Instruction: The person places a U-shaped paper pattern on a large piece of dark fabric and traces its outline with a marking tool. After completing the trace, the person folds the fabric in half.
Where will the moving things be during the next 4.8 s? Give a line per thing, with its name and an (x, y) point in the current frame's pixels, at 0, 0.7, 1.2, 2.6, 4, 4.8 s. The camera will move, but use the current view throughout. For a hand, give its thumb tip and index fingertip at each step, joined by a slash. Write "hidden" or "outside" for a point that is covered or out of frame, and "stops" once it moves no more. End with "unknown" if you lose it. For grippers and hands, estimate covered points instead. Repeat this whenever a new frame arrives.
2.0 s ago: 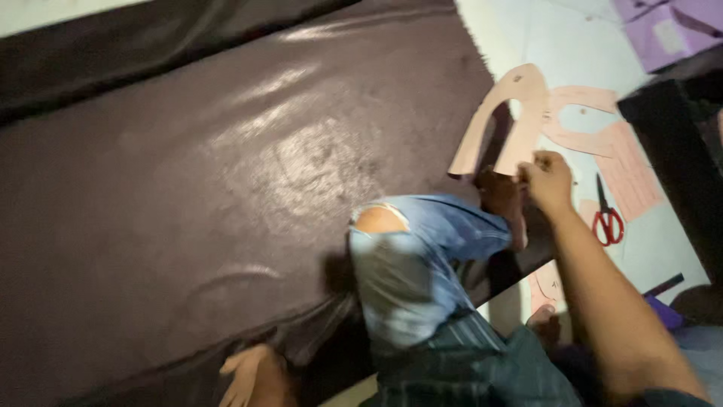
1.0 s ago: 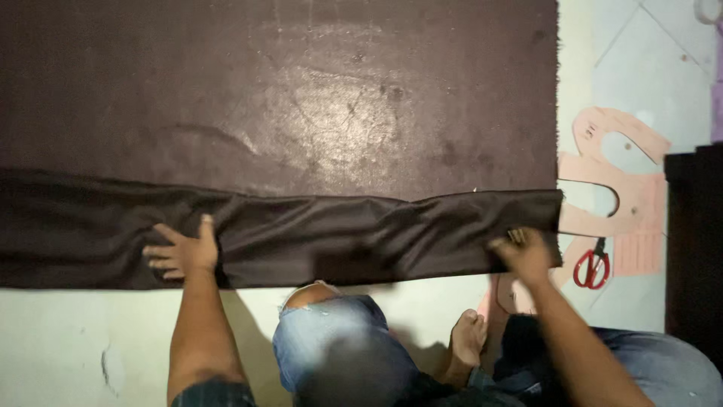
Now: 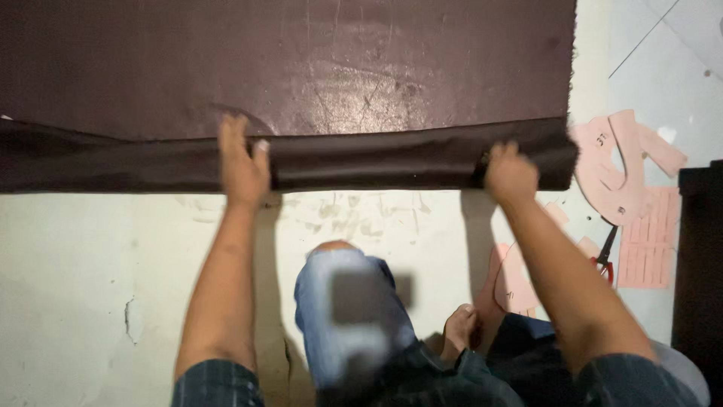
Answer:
large dark brown fabric: (305, 85) (298, 95) (315, 129) (318, 119) (334, 125) (332, 132)
thin marking pen: (476, 227) (505, 170) (491, 198) (557, 227) (485, 179) (485, 227)
left hand: (262, 143)/(242, 115) (219, 210)/(201, 190) (201, 229)/(191, 208) (186, 218)/(173, 217) (175, 146)/(163, 185) (184, 196)/(151, 232)
right hand: (496, 160)/(501, 152) (497, 181)/(504, 169) (492, 210)/(488, 195) (533, 218)/(536, 226) (466, 199)/(515, 152) (468, 246)/(521, 194)

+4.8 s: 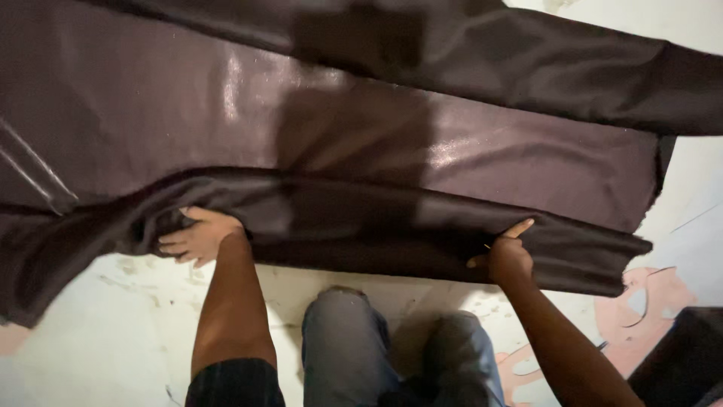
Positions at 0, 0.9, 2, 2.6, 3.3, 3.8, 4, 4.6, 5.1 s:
thin marking pen: (488, 246) (429, 141) (485, 97) (472, 108) (473, 109) (482, 122) (500, 156) (486, 158) (493, 100)
left hand: (179, 206)/(154, 242) (156, 140)/(138, 186) (171, 150)/(154, 192) (172, 152)/(155, 195) (176, 156)/(158, 195) (171, 152)/(154, 193) (171, 141)/(151, 185) (235, 166)/(183, 128) (212, 166)/(178, 109)
right hand: (467, 262)/(532, 220) (415, 145)/(439, 116) (507, 92)/(476, 91) (461, 99)/(467, 98) (464, 101)/(467, 102) (471, 112)/(475, 114) (498, 150)/(501, 150) (490, 159)/(493, 162) (493, 114)/(489, 97)

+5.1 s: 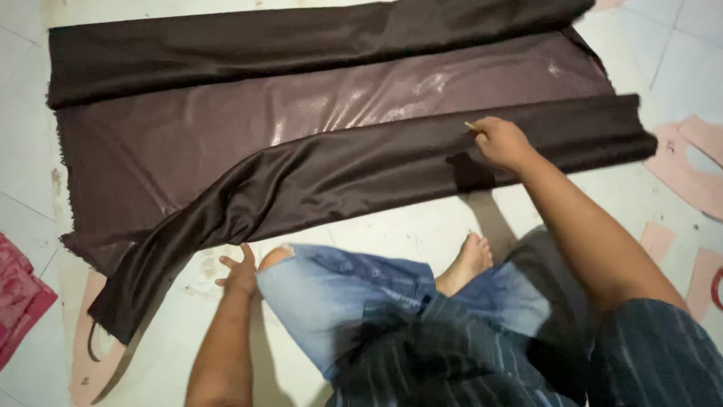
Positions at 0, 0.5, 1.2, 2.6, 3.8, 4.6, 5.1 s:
large dark brown fabric: (339, 113) (346, 113) (364, 150) (367, 170) (365, 176) (368, 176) (338, 169)
thin marking pen: (472, 127) (464, 149) (469, 194) (428, 231) (434, 236) (437, 240) (448, 238)
left hand: (271, 280)/(242, 238) (336, 190)/(321, 161) (358, 277)/(361, 264) (423, 285)/(413, 245) (428, 287)/(417, 263) (429, 288)/(417, 264) (396, 236)/(382, 212)
right hand: (477, 134)/(469, 128) (473, 162)/(469, 151) (461, 212)/(464, 194) (428, 234)/(421, 231) (427, 243)/(426, 241) (431, 249)/(431, 246) (438, 248)/(440, 247)

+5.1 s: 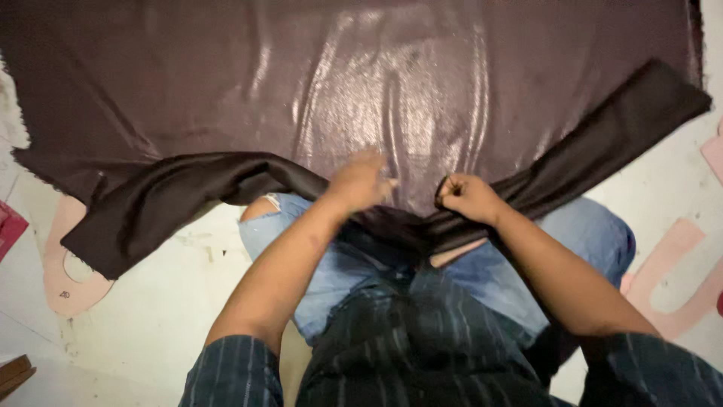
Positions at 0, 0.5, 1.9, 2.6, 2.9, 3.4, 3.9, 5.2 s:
large dark brown fabric: (356, 102) (356, 102) (356, 102) (356, 102) (356, 102) (356, 102) (353, 100) (381, 130)
thin marking pen: (451, 190) (439, 175) (386, 77) (384, 71) (384, 77) (391, 171) (378, 183) (384, 211)
left hand: (395, 182)/(384, 154) (307, 119)/(277, 96) (330, 132)/(293, 109) (330, 131)/(293, 110) (330, 132)/(292, 111) (276, 153)/(276, 140) (264, 275)/(226, 279) (352, 232)/(342, 230)
right hand: (439, 199)/(440, 198) (441, 174)/(441, 173) (381, 81)/(382, 80) (377, 75)/(379, 73) (382, 81)/(382, 80) (386, 173)/(389, 172) (371, 191)/(363, 159) (382, 218)/(376, 197)

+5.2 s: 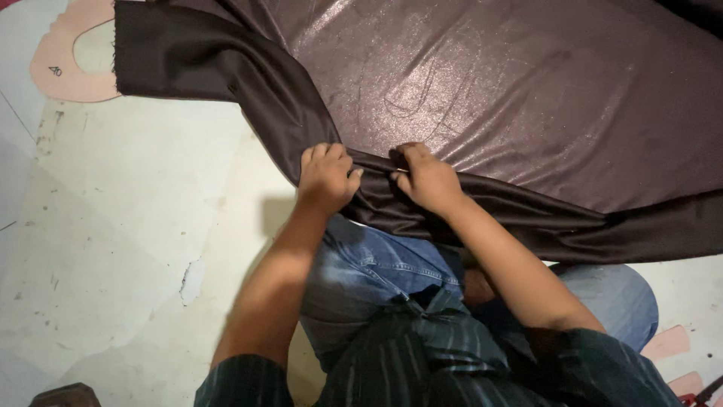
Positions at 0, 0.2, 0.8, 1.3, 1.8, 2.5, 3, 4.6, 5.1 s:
large dark brown fabric: (463, 102) (457, 94) (450, 95) stops
thin marking pen: (401, 171) (379, 202) (408, 141) (398, 150) (399, 147) (398, 154) (412, 130) hidden hidden
left hand: (361, 172)/(351, 164) (365, 164)/(361, 152) (376, 156)/(377, 122) (375, 160)/(377, 125) (375, 160)/(377, 126) (375, 157)/(375, 124) (196, 140)/(165, 166) (229, 151)/(190, 182) (231, 152)/(190, 184)
right hand: (395, 176)/(401, 154) (382, 205)/(382, 189) (401, 140)/(397, 137) (398, 150)/(391, 144) (399, 147)/(393, 143) (404, 154)/(398, 150) (413, 131)/(409, 128) unknown

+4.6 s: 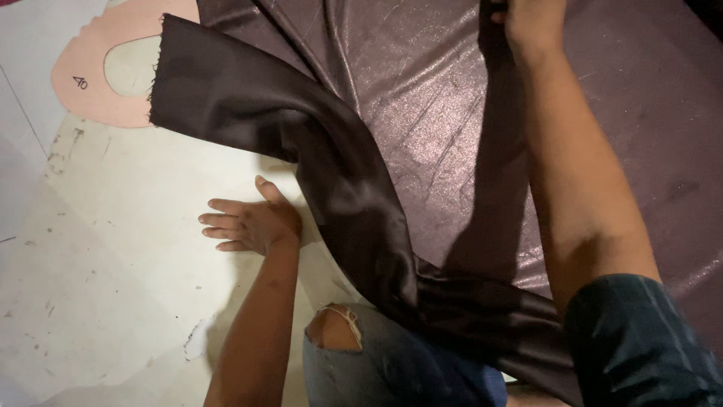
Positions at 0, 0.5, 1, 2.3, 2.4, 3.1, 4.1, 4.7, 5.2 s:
large dark brown fabric: (486, 158) (486, 158) (486, 158) (519, 144) (521, 140) (497, 146) (468, 140) stops
thin marking pen: hidden hidden hidden (363, 230) (361, 231) (359, 243) (371, 140) (374, 150) (382, 148)
left hand: (258, 181)/(210, 206) (259, 183)/(209, 208) (263, 182)/(213, 208) (256, 86)/(227, 100) (251, 87)/(230, 89) (210, 130)/(169, 126) (324, 157)/(313, 123) (334, 158)/(315, 120) (335, 157)/(315, 121)

